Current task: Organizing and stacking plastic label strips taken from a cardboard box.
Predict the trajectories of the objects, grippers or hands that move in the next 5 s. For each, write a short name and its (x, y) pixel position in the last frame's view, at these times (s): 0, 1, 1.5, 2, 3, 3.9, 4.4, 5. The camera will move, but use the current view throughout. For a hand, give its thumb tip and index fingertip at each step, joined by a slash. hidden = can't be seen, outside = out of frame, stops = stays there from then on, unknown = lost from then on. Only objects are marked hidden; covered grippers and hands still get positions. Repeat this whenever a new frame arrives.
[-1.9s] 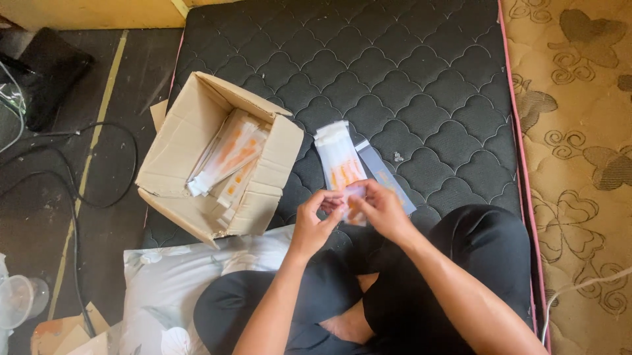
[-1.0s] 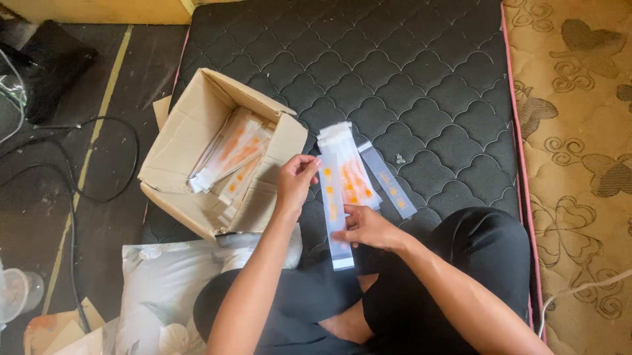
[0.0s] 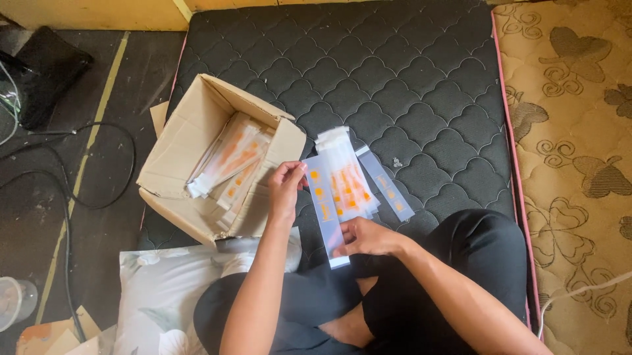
translucent plastic strip with orange print: (326, 211) (391, 191) (371, 190) (345, 185) (345, 186) (365, 190) (355, 223) (330, 214)
left hand: (304, 165)/(304, 165) (348, 212)/(347, 213) (311, 202)/(312, 200) (288, 193)/(290, 191) (287, 190)/(289, 188) (313, 214)/(313, 213) (347, 211)/(343, 210) (314, 182)/(314, 180)
right hand: (333, 257)/(327, 248) (347, 205)/(350, 203) (366, 189)/(367, 190) (379, 180)/(380, 178) (378, 182)/(378, 178) (390, 177)/(390, 172) (348, 209)/(348, 204) (338, 233)/(338, 219)

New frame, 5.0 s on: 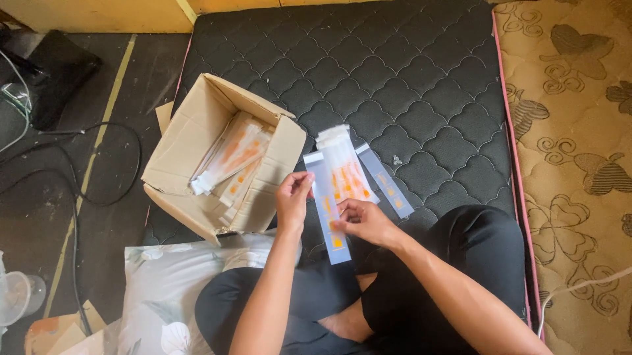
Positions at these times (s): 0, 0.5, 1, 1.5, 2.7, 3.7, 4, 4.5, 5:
translucent plastic strip with orange print: (327, 207) (312, 202) (311, 201) (310, 200) (374, 164) stops
translucent plastic strip with orange print: hidden hidden hidden hidden (319, 196) (336, 211) (321, 208) stops
left hand: (312, 177)/(311, 175) (303, 170)/(302, 169) (304, 169)/(303, 168) (304, 169)/(303, 167) (306, 178)/(298, 172) (322, 184)/(323, 185) (306, 178)/(307, 178) stops
right hand: (335, 226)/(335, 213) (331, 245)/(333, 237) (332, 247)/(336, 241) (329, 246)/(334, 243) (329, 230)/(332, 226) (349, 195)/(331, 200) (335, 220)/(327, 232) (333, 231)/(327, 242) (334, 231)/(326, 242)

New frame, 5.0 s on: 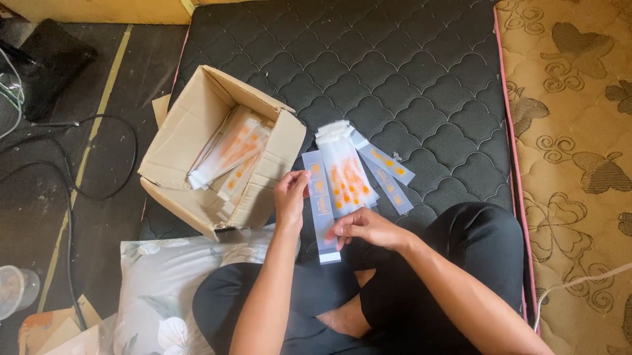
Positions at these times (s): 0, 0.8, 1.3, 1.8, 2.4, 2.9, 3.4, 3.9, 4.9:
translucent plastic strip with orange print: (321, 207) (321, 207) (322, 199) (358, 174) (370, 179) (345, 173) (345, 173) (345, 172) (364, 180)
left hand: (309, 173)/(309, 173) (308, 173)/(309, 173) (297, 172)/(297, 170) (321, 184)/(317, 179) (326, 188)/(332, 184) (294, 180)/(301, 183) (295, 183)/(300, 185) (297, 182)/(299, 182) (322, 209)/(322, 202)
right hand: (335, 228)/(327, 238) (334, 229)/(326, 240) (338, 223)/(336, 224) (380, 174)/(381, 185) (364, 180)/(364, 190) (384, 166)/(384, 167) stops

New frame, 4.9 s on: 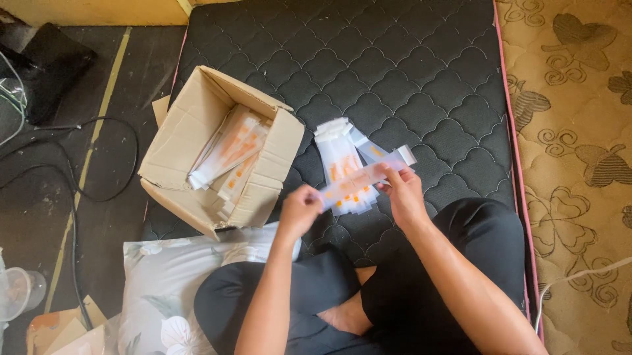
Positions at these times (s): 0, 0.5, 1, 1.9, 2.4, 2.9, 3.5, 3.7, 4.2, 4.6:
translucent plastic strip with orange print: (363, 177) (345, 215) (325, 205) (317, 202) (318, 203) (319, 203) (314, 175) (333, 172) (374, 190) (344, 173)
left hand: (322, 207)/(322, 200) (336, 199)/(336, 194) (306, 175)/(304, 173) (299, 171)/(299, 170) (300, 171)/(299, 171) (301, 171)/(301, 171) (287, 172)/(286, 173) (298, 176)/(298, 177) (346, 195)/(343, 194) (311, 184)/(310, 183)
right hand: (381, 163)/(380, 165) (338, 202)/(341, 200) (329, 231)/(333, 227) (327, 254)/(328, 251) (329, 254)/(327, 251) (328, 255)/(328, 252) (354, 202)/(354, 198) (377, 173)/(372, 174) (348, 192)/(351, 194) (373, 169)/(376, 173)

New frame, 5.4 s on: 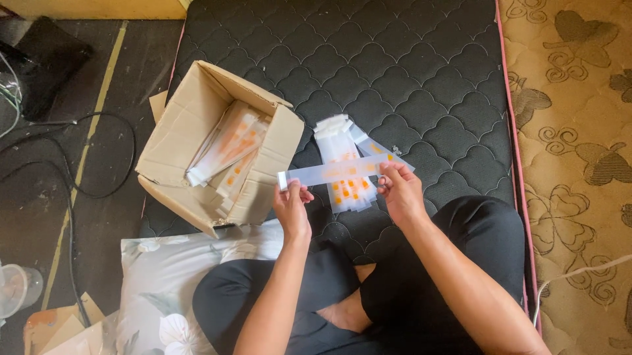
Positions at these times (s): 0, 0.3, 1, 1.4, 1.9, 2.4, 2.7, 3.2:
translucent plastic strip with orange print: (336, 172) (334, 172) (329, 172) (329, 172) (330, 172) (338, 168) (369, 181) (351, 210)
left hand: (296, 180)/(297, 178) (295, 179)/(296, 178) (291, 180)/(292, 178) (291, 179)/(292, 178) (292, 179)/(293, 178) (302, 179)/(302, 177) (342, 212)/(343, 209) (344, 197)/(342, 198)
right hand: (382, 165)/(385, 165) (381, 166)/(384, 165) (377, 168)/(379, 166) (377, 168)/(378, 167) (376, 168)/(378, 167) (385, 162)/(387, 160) (399, 154)/(400, 152) (353, 186)/(349, 182)

